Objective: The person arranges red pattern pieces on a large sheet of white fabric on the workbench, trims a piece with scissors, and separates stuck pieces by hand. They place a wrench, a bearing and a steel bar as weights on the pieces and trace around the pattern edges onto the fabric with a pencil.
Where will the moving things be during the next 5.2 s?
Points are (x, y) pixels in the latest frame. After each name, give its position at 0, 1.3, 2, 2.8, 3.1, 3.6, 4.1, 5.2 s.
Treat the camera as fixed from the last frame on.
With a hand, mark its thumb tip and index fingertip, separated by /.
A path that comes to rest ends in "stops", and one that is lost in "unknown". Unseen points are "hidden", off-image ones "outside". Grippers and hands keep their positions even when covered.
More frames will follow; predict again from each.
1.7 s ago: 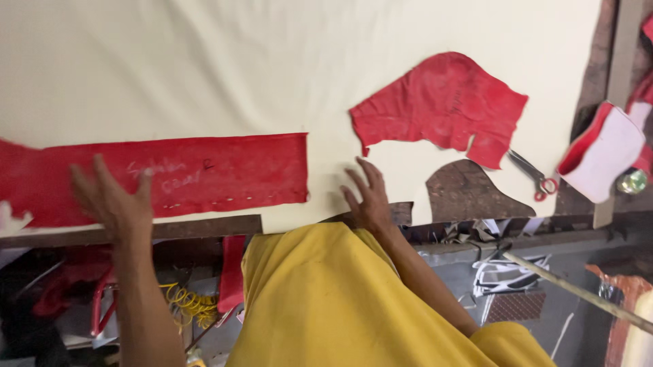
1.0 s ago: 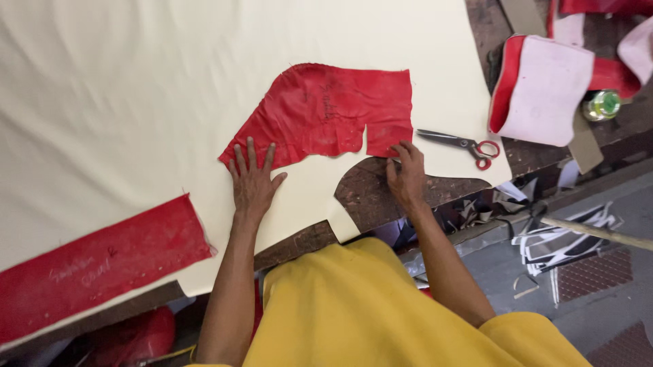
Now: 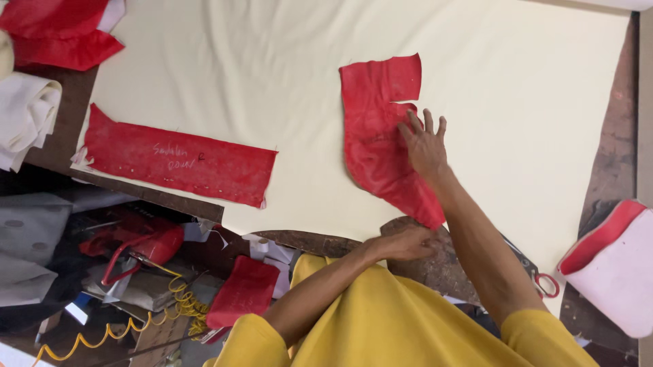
curved red pattern piece with a slit: (383, 148) (376, 167) (368, 172) (364, 175) stops
left hand: (431, 247)/(436, 234) (366, 208)/(340, 174) (363, 214)/(332, 182) (356, 215)/(325, 189) (341, 201)/(313, 178) (339, 206)/(314, 175) (346, 213)/(315, 175) (344, 215)/(313, 175)
right hand: (401, 152)/(399, 123) (387, 190)/(409, 157) (380, 193)/(399, 159) (379, 197)/(395, 163) (376, 197)/(394, 163) (376, 196)/(394, 163) (374, 217)/(387, 178) (396, 215)/(413, 183)

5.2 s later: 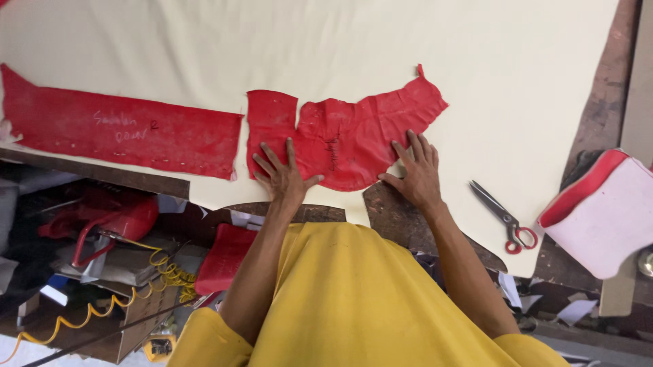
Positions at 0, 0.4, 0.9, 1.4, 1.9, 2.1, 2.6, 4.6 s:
wide red pattern piece with white backing: (602, 212) (602, 212) (602, 212) (602, 212) (602, 212) (602, 212) (618, 199) outside
left hand: (323, 180)/(287, 138) (326, 179)/(288, 137) (325, 179)/(288, 136) (322, 178)/(286, 137) (318, 177)/(284, 137) (328, 177)/(300, 138) (336, 181)/(328, 154) (396, 213)/(391, 185)
right hand: (378, 177)/(395, 142) (379, 177)/(396, 142) (378, 176)/(395, 142) (376, 177)/(394, 140) (400, 192)/(420, 169) (446, 205)/(465, 194) (629, 235)/(624, 237) outside

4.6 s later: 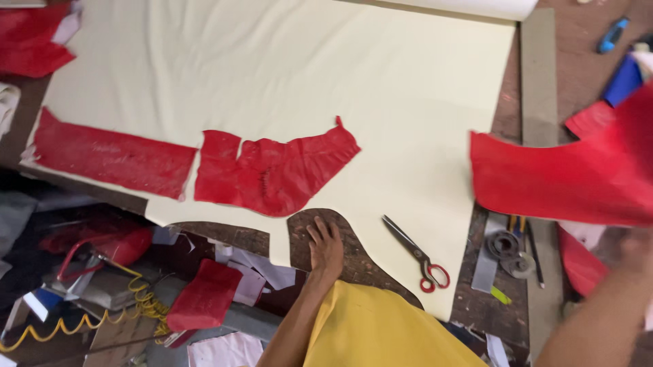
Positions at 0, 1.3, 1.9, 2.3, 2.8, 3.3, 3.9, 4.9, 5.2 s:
wide red pattern piece with white backing: (587, 173) (591, 195) stops
long red strip with white backing: (584, 260) (584, 260) (586, 251) (588, 243) (592, 228) (519, 211) (635, 235) (577, 234) (609, 219)
small red pattern piece: hidden hidden hidden hidden hidden hidden (490, 135) (346, 269) (378, 214)
left hand: (334, 248)/(329, 220) (336, 231)/(327, 221) (341, 226)/(337, 211) (355, 244)/(345, 214) (450, 231)/(455, 217) (409, 196)/(448, 160) (385, 135)/(395, 119) (400, 169)/(410, 165) (381, 144)/(395, 137)

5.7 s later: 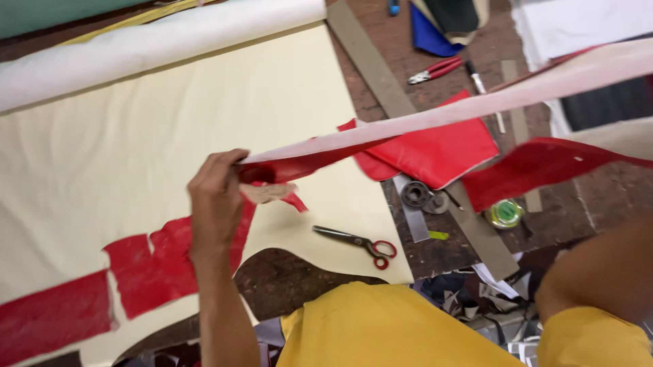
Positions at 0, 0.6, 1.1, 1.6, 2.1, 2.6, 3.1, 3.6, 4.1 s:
long red strip with white backing: (459, 110) (448, 136) (476, 137) (470, 145) (467, 145) (450, 143) (448, 146) (442, 157) (425, 161)
small red pattern piece: (284, 196) (328, 234) (357, 259) (338, 275) (341, 273) (336, 299) (329, 292) (322, 279) (284, 257)
left hand: (237, 164)/(246, 151) (299, 196)/(299, 190) (359, 233)/(364, 224) (364, 260)/(363, 245) (364, 246)/(354, 248) (362, 258)/(357, 266) (353, 255)/(347, 269) (344, 246)/(339, 251) (296, 235)/(296, 222)

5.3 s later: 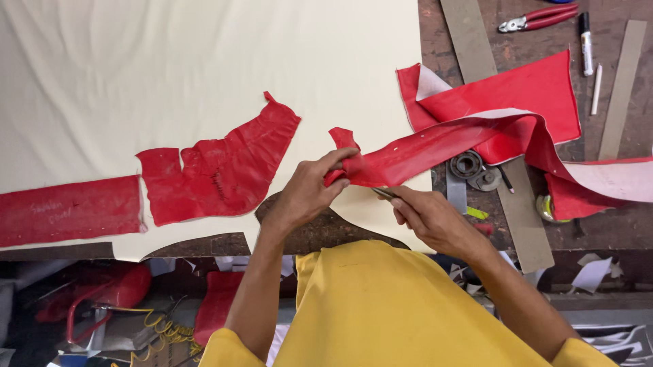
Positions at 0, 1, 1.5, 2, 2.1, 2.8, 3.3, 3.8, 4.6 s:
long red strip with white backing: (480, 131) (487, 127) (490, 127) (507, 127) (504, 126) (506, 127) (513, 128) (517, 126) (526, 128)
small red pattern piece: (335, 177) (356, 192) (356, 195) (357, 215) (351, 204) (343, 231) (339, 207) (354, 207) (357, 207)
red-handled scissors: (418, 207) (457, 205) (459, 215) (419, 199) (421, 196) (434, 207) (493, 201) (496, 223) (507, 234)
left hand: (349, 180)/(355, 147) (359, 195)/(371, 161) (362, 199)/(371, 165) (376, 222)/(386, 195) (370, 211)/(370, 190) (361, 205)/(364, 201) (365, 203)/(364, 188) (370, 208)/(370, 189) (372, 203)/(369, 185)
right hand: (392, 204)/(386, 195) (382, 200)/(395, 189) (388, 207)/(402, 198) (382, 225)/(369, 181) (381, 212)/(372, 183) (397, 195)/(392, 191) (445, 190)/(439, 186) (393, 216)/(399, 201) (391, 211)/(406, 208)

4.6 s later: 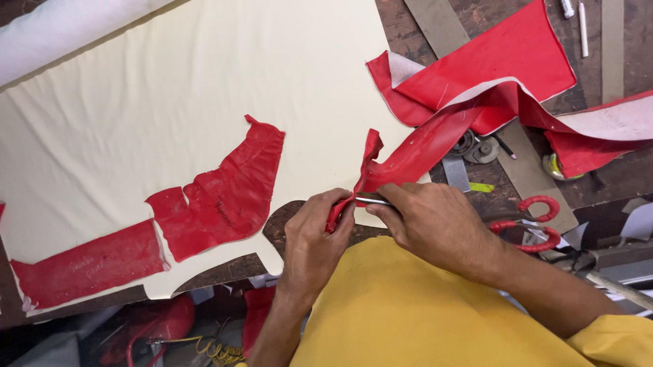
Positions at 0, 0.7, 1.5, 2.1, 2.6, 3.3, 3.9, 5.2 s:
small red pattern piece: (337, 214) (342, 216) (326, 247) (335, 248) (336, 255) (338, 251) (337, 251) (327, 209)
red-handled scissors: (480, 216) (477, 217) (430, 207) (450, 206) (491, 215) (493, 214) (458, 198) (454, 207)
left hand: (351, 208)/(343, 191) (353, 212)/(348, 194) (335, 207)/(337, 203) (342, 210)/(342, 207) (349, 224)/(350, 218) (354, 221)/(354, 218) (352, 217)/(353, 213) (331, 189)/(331, 185)
right hand: (372, 211)/(388, 204) (373, 214)/(396, 206) (391, 224)/(377, 210) (396, 208)/(395, 196) (381, 225)/(392, 213) (384, 226)/(397, 211) (390, 226)/(392, 186) (412, 197)/(425, 200)

